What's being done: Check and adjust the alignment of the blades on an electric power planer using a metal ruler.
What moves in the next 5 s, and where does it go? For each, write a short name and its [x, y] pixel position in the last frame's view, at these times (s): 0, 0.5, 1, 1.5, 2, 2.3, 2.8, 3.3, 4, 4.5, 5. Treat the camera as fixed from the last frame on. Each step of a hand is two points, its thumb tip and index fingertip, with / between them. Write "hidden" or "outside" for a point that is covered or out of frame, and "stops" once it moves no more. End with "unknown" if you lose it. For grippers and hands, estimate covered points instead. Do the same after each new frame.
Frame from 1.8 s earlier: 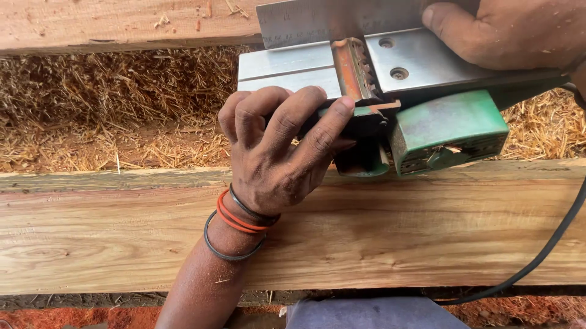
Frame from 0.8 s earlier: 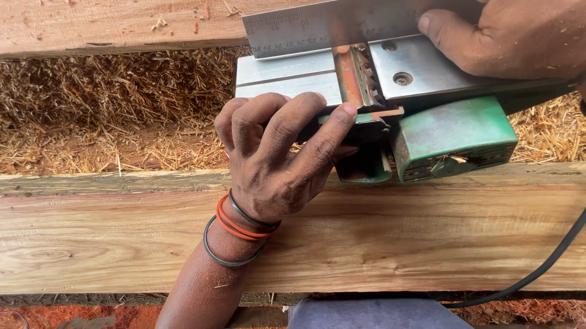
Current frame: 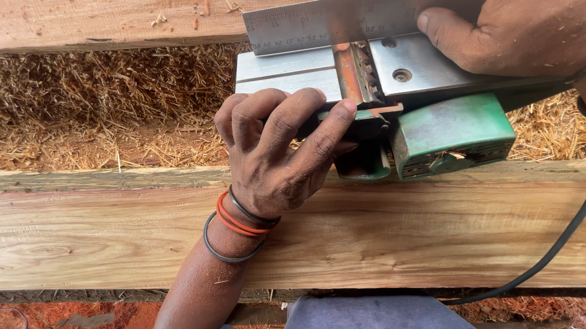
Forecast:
right hand: [434, 20]/[443, 28] [432, 19]/[439, 28] [436, 18]/[443, 27] [437, 14]/[439, 20] [440, 10]/[443, 8] [437, 13]/[442, 14] [432, 14]/[439, 22] [430, 12]/[441, 15] [436, 15]/[445, 22] [435, 14]/[439, 18] [433, 16]/[436, 19]

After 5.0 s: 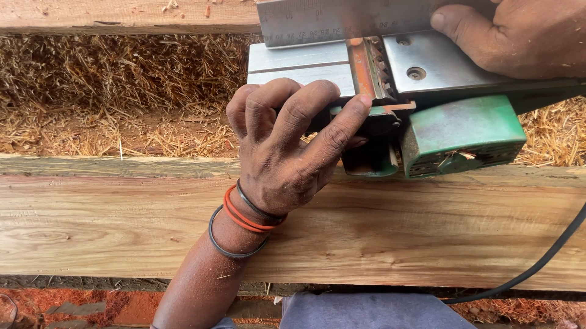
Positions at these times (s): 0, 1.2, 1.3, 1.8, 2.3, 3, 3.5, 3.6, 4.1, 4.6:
left hand: [362, 125]/[369, 96] [366, 128]/[367, 98] [366, 128]/[367, 98] [366, 128]/[367, 97] [363, 128]/[367, 98] [361, 130]/[364, 100] [360, 127]/[365, 98] [358, 124]/[364, 99] [357, 127]/[357, 105] [360, 131]/[362, 101]
right hand: [447, 17]/[450, 21] [447, 22]/[448, 21] [447, 22]/[446, 22] [448, 23]/[453, 25] [448, 21]/[451, 21] [447, 18]/[457, 13] [448, 15]/[463, 18] [447, 17]/[468, 20] [441, 17]/[470, 20] [437, 16]/[463, 21]

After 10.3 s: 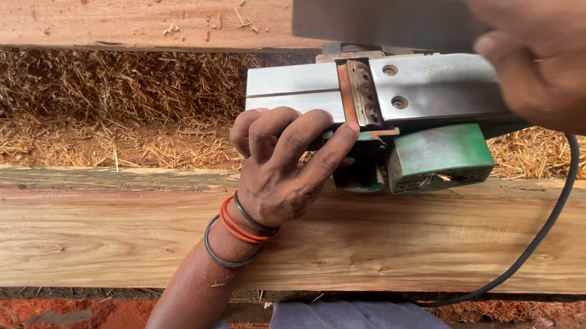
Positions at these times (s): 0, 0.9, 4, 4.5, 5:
steel try square ruler: [440, 23] [414, 34] hidden [393, 37] [391, 38]
left hand: [349, 151]/[356, 126] [346, 137]/[367, 112] [349, 138]/[361, 109] stops
right hand: [486, 33]/outside [455, 31]/[457, 46] unknown

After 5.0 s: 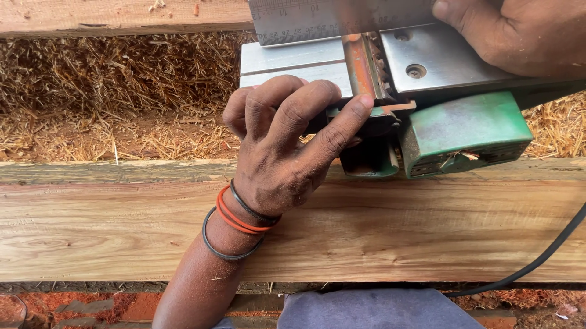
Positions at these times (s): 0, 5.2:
green electric power planer: [418, 90] [415, 101]
left hand: [359, 131]/[373, 96] [351, 142]/[356, 119]

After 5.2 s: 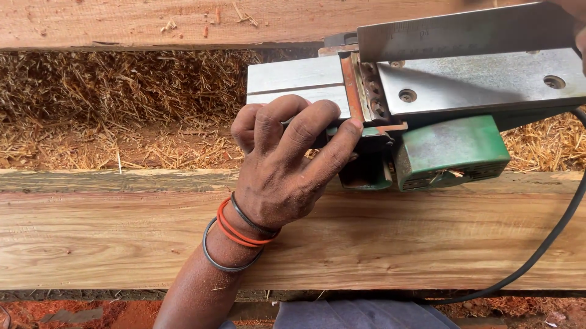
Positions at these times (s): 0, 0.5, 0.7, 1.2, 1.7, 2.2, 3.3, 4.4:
steel try square ruler: hidden hidden hidden [434, 54] outside outside outside outside
green electric power planer: [411, 110] [413, 111] [410, 112] [341, 149] [416, 113] [423, 114] [423, 115] [407, 131]
left hand: [352, 146]/[358, 125] [353, 150]/[360, 125] [349, 148]/[355, 128] [296, 175]/[294, 165] [363, 146]/[366, 118] [366, 146]/[374, 125] [367, 145]/[373, 127] [351, 164]/[358, 144]

